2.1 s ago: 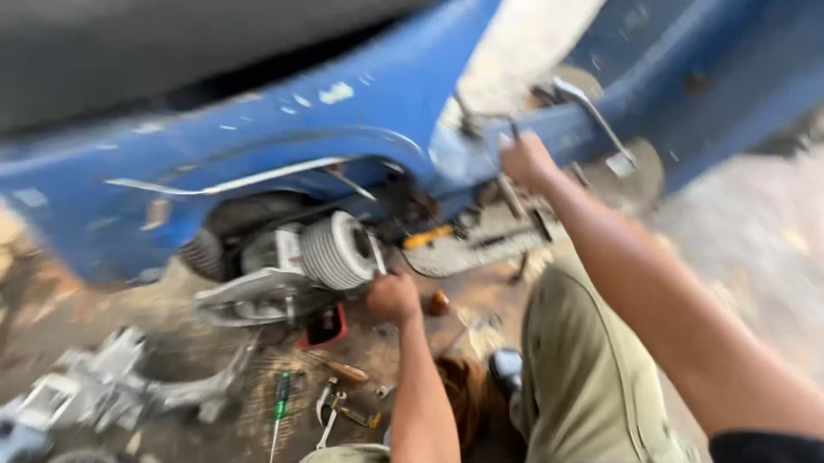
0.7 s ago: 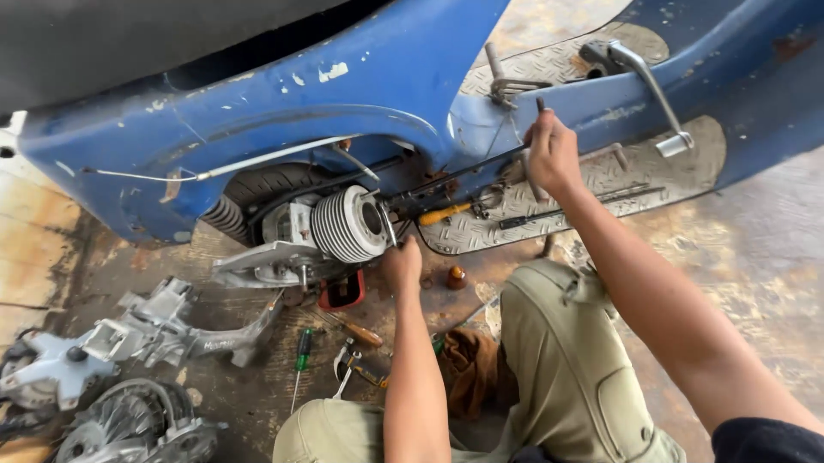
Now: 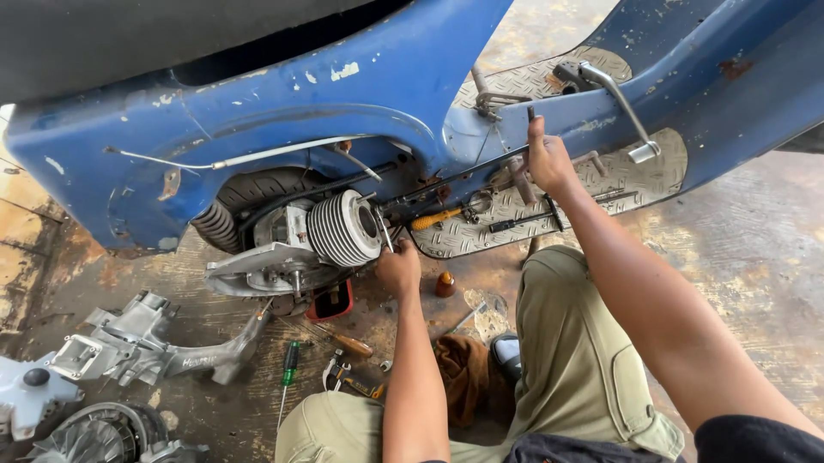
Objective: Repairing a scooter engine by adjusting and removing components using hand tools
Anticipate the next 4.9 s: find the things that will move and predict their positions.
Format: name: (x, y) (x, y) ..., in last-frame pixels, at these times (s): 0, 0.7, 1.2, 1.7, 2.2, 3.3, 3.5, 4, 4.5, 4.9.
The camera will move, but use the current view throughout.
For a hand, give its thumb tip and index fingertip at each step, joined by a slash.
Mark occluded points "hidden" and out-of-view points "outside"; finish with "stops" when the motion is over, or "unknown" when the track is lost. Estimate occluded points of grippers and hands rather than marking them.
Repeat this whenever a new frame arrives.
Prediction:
black T-handle socket wrench: (474, 168) (468, 179) (472, 182) (473, 173) (475, 187) (478, 154) (480, 147) (500, 146) (491, 154) (472, 155)
small silver open-end spanner: (386, 234) (385, 236) (381, 240) (380, 234) (382, 240) (471, 145) (468, 128) (510, 105) (490, 79) (496, 83)
left hand: (401, 238)/(402, 250) (395, 250)/(399, 258) (398, 232)/(398, 255) (386, 241)/(395, 248) (384, 239)/(392, 252) (467, 158)/(460, 158) (468, 144)/(460, 150) (501, 124)/(497, 126) (501, 90)/(511, 93) (514, 93)/(524, 100)
right hand: (537, 116)/(521, 165) (540, 129)/(526, 162) (536, 122)/(538, 111) (539, 122)/(523, 133) (522, 152)/(523, 150) (513, 140)/(517, 140) (518, 137)/(515, 139) (526, 153)/(510, 119) (524, 157)/(519, 140) (508, 141)/(507, 122)

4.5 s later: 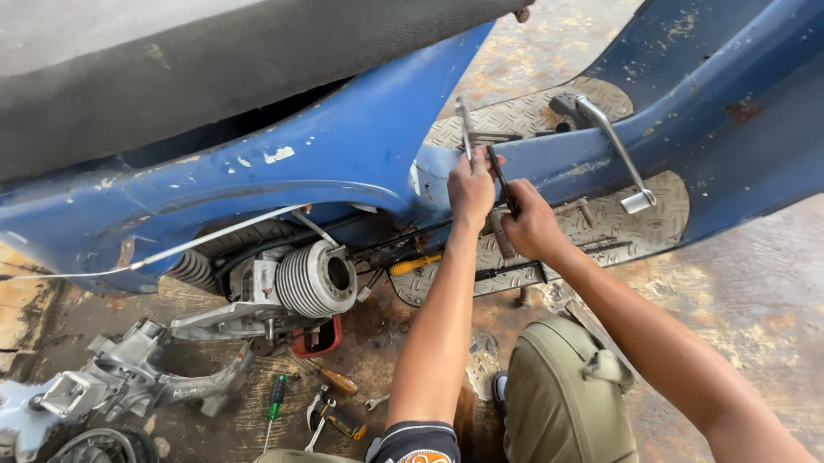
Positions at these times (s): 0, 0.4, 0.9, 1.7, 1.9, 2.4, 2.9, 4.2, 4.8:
black T-handle socket wrench: (470, 216) (448, 221) (446, 223) (451, 217) (450, 223) (456, 221) (458, 217) (450, 215) (450, 215)
small silver open-end spanner: (466, 139) (462, 157) (449, 159) (477, 133) (470, 138) (505, 203) (453, 193) (448, 187) (435, 183)
left hand: (477, 152)/(491, 151) (480, 170)/(495, 172) (462, 170)/(479, 177) (484, 149)/(495, 157) (475, 151)/(487, 150) (501, 209)/(512, 209) (446, 212)/(445, 210) (440, 203)/(436, 207) (435, 202)/(437, 213)
right hand: (508, 218)/(502, 200) (494, 196)/(491, 177) (499, 205)/(510, 182) (506, 224)/(493, 208) (509, 236)/(496, 203) (504, 196)/(521, 192) (487, 193)/(491, 208) (490, 170)/(490, 206) (486, 211)/(486, 194)

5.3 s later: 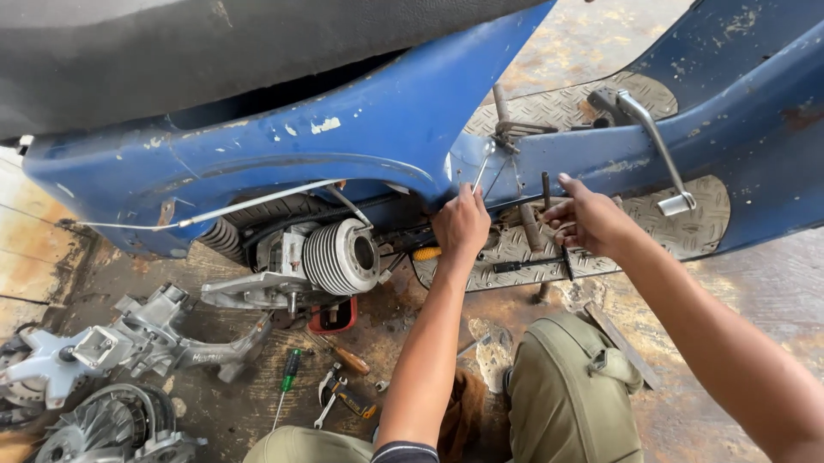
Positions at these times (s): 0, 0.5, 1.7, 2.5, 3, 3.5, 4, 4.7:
black T-handle socket wrench: (494, 206) (494, 210) (495, 206) (479, 219) stops
small silver open-end spanner: (480, 172) (482, 178) (481, 176) (454, 226) (391, 276) (398, 267) (395, 266) (397, 278)
left hand: (479, 194)/(477, 203) (479, 196)/(477, 207) (477, 197)/(478, 204) (454, 242)/(450, 224) (398, 292)/(404, 289) (402, 281)/(403, 272) (401, 279)/(404, 269) (404, 288)/(412, 281)
right hand: (561, 173)/(550, 212) (533, 211)/(531, 195) (548, 205)/(535, 210) (545, 203)/(537, 187) (551, 191)/(543, 186) (552, 194)/(544, 189) (551, 195)/(542, 190) (560, 189)/(543, 192)

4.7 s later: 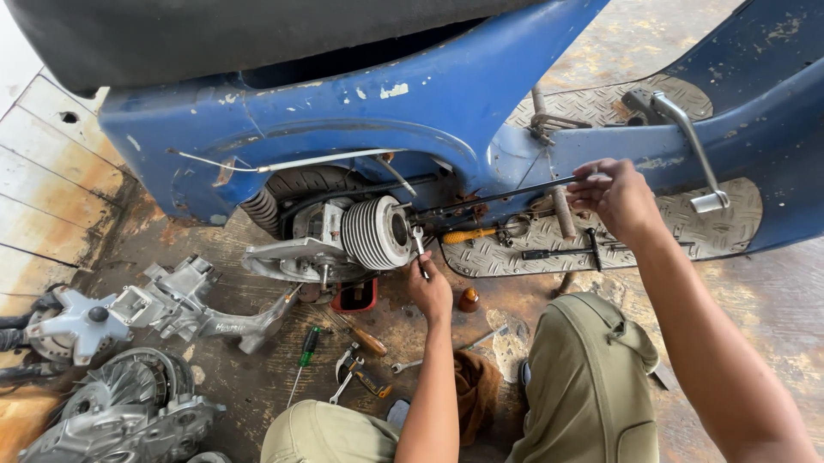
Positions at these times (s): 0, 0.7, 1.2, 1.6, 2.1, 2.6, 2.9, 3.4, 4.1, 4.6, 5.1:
black T-handle socket wrench: (507, 194) (522, 188) stops
small silver open-end spanner: (421, 250) (482, 211) (486, 208) (482, 212) (480, 212) (478, 214) (477, 216) stops
left hand: (428, 259)/(435, 254) (480, 228)/(488, 226) (486, 224)/(495, 224) (482, 228)/(490, 228) (480, 229)/(488, 228) (479, 230)/(487, 228) (479, 232)/(486, 231) (475, 234)/(483, 233) stops
right hand: (593, 165)/(574, 169) (583, 185)/(575, 177) (576, 172)/(578, 188) (589, 183)/(572, 179) (580, 162)/(575, 167) (595, 184)/(582, 165) (579, 167)/(573, 176) (606, 174)/(583, 160) (594, 180)/(573, 170) (579, 170)/(577, 165) (606, 166)/(599, 153)

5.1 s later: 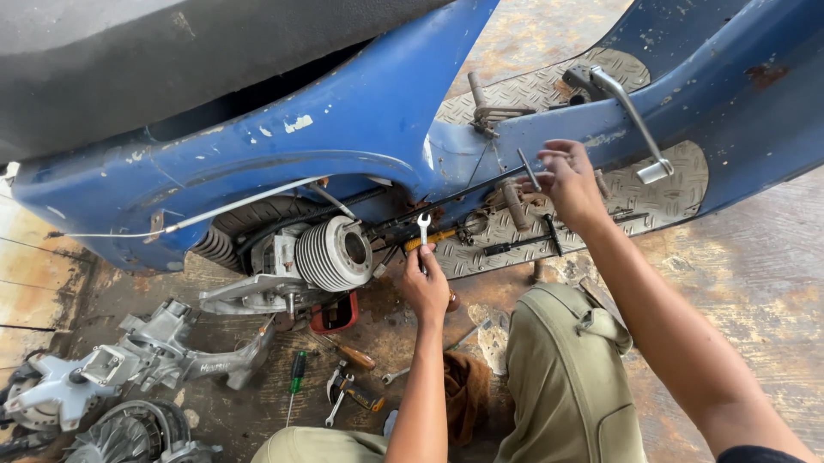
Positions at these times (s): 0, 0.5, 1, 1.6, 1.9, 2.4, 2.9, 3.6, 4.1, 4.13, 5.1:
small silver open-end spanner: (424, 234) (413, 245) (400, 252) (385, 265) (390, 260) (387, 261) (386, 256) (388, 249) (387, 240) stops
left hand: (426, 251)/(435, 248) (418, 260)/(429, 256) (406, 267)/(414, 263) (394, 274)/(401, 268) (398, 274)/(405, 268) (393, 273)/(400, 266) (394, 269)/(397, 260) (394, 260)/(392, 249) (386, 248)/(412, 256) stops
right hand: (545, 164)/(537, 151) (524, 175)/(514, 170) (515, 172)/(514, 168) (524, 158)/(525, 172) (525, 178)/(516, 172) (530, 144)/(538, 163) (531, 171)/(535, 140) (534, 167)/(523, 175) (526, 163)/(532, 185) stops

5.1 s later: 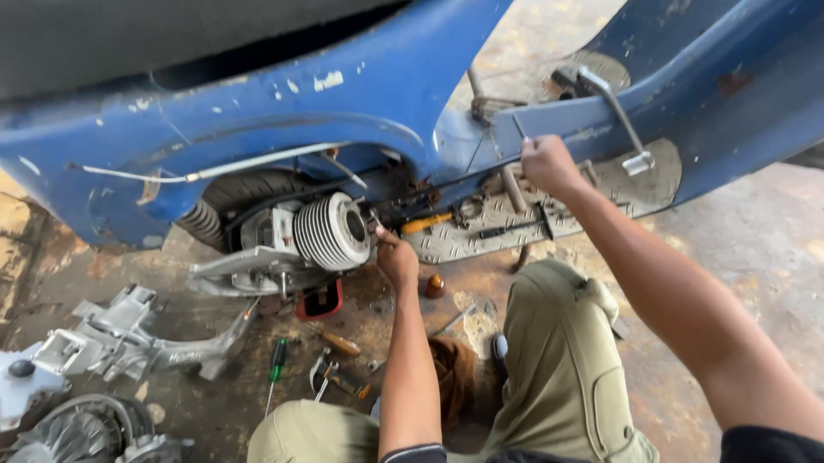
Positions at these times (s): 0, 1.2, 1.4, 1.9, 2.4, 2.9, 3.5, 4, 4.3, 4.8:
small silver open-end spanner: (379, 228) (419, 209) (461, 181) (464, 158) (455, 164) (458, 172) (455, 164) (460, 166) (445, 177) (378, 247)
left hand: (379, 238)/(397, 245) (436, 218)/(428, 232) (471, 184)/(468, 172) (459, 182)/(460, 173) (458, 182)/(458, 175) (458, 186)/(459, 176) (457, 185)/(453, 182) (466, 183)/(453, 175) (449, 188)/(443, 180) (387, 255)/(393, 252)
right hand: (519, 155)/(518, 177) (524, 153)/(522, 137) (536, 165)/(523, 152) (522, 145)/(503, 140) (512, 151)/(518, 143) (543, 160)/(516, 148) (548, 157)/(518, 148) (529, 142)/(523, 146) (538, 153)/(511, 141) (536, 147)/(508, 160)

